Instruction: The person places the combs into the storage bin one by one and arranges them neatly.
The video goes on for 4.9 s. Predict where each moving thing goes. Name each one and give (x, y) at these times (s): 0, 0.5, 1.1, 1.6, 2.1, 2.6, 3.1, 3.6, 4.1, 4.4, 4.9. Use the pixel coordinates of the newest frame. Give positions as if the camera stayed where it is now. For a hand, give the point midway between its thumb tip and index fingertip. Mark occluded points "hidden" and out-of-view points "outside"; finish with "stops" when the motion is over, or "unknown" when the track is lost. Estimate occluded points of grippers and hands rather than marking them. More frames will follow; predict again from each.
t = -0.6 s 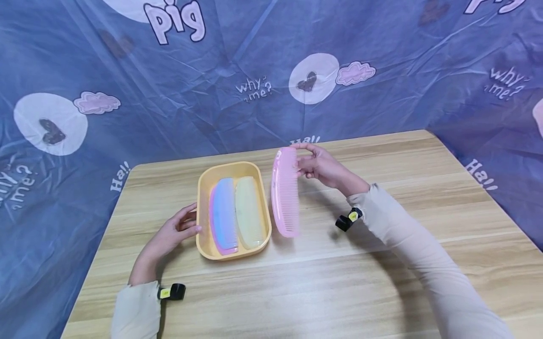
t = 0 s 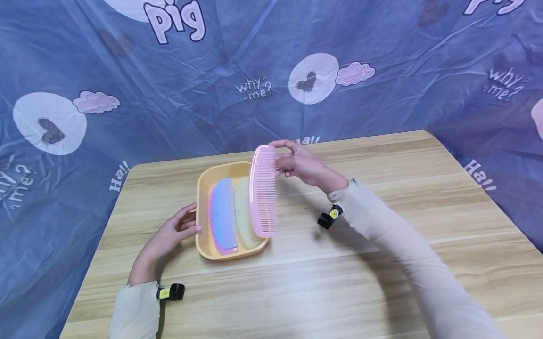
light pink comb: (263, 191) (250, 196) (247, 202) (247, 204) (250, 210) (253, 215) stops
right hand: (276, 154) (262, 161) (258, 169) (257, 171) (257, 171) (262, 162) (250, 169) (232, 189) (223, 206) (225, 213) (228, 218)

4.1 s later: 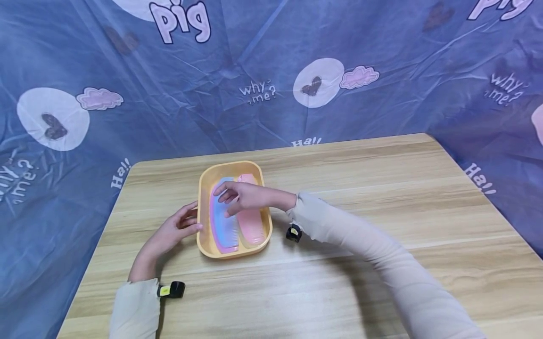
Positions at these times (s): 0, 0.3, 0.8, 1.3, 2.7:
right hand: (223, 206) (224, 213) (227, 218) (227, 227) (280, 173)

